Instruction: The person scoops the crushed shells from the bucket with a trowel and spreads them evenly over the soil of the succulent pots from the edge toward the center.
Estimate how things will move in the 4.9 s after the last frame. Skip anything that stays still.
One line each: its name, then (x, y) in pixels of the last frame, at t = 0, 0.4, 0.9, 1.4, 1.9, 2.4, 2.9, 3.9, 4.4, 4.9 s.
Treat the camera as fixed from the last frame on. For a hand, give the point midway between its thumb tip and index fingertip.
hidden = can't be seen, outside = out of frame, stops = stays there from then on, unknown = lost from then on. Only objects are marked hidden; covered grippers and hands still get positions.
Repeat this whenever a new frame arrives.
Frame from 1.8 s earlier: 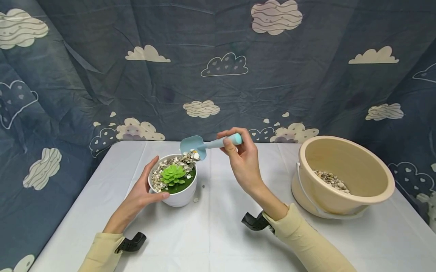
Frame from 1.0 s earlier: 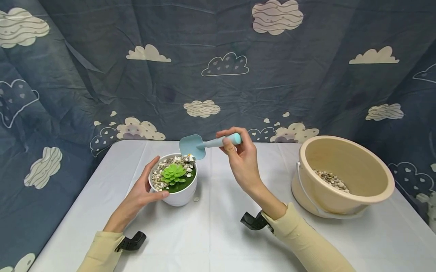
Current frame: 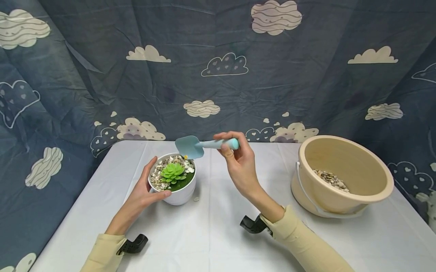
light blue plastic trowel: (205, 144) (204, 145) (212, 142) (229, 142) (246, 143) (274, 143) (308, 142) (366, 140) (348, 152) (344, 160)
left hand: (171, 172) (170, 172) (168, 174) (156, 187) (166, 211) (201, 216) (243, 211) (287, 172) (315, 159) (320, 159)
right hand: (228, 142) (226, 144) (238, 139) (257, 135) (281, 135) (315, 134) (354, 134) (418, 122) (373, 129) (357, 139)

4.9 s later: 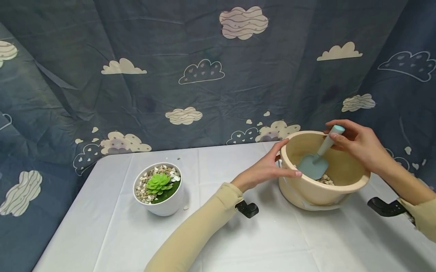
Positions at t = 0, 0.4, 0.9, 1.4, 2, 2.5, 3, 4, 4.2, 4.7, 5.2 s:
light blue plastic trowel: (321, 153) (321, 157) (318, 163) (312, 158) (330, 152) (341, 148) (338, 146) (306, 144) (299, 143) (282, 141) (264, 147)
left hand: (299, 154) (299, 154) (298, 154) (299, 154) (298, 154) (298, 153) (294, 156) (260, 184) (254, 191) (231, 207) (194, 225)
right hand: (331, 132) (327, 135) (325, 139) (328, 135) (355, 130) (376, 133) (381, 136) (347, 135) (340, 133) (321, 130) (300, 135)

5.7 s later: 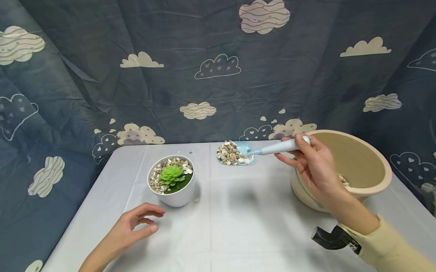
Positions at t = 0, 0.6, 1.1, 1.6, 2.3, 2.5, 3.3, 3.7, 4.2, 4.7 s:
light blue plastic trowel: (262, 151) (242, 161) (232, 164) (224, 160) (217, 157) (217, 155) (216, 152) stops
left hand: (168, 216) (156, 192) (163, 179) (168, 173) stops
right hand: (300, 139) (277, 145) (264, 150) (256, 149) (246, 143) (245, 141) (242, 136) stops

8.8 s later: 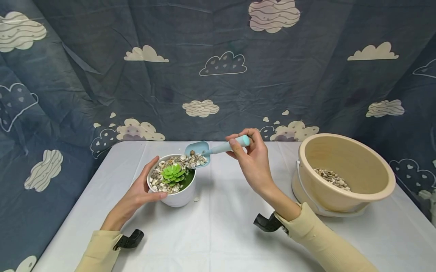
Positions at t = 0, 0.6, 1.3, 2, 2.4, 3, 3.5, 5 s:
light blue plastic trowel: (215, 150) (215, 149) (214, 149) (213, 149) (214, 149) (214, 149) (213, 149) (232, 144)
left hand: (170, 173) (170, 173) (171, 174) (171, 174) (171, 174) (172, 174) (171, 174) (156, 184)
right hand: (240, 139) (240, 140) (238, 139) (236, 140) (237, 140) (235, 141) (234, 144) (264, 137)

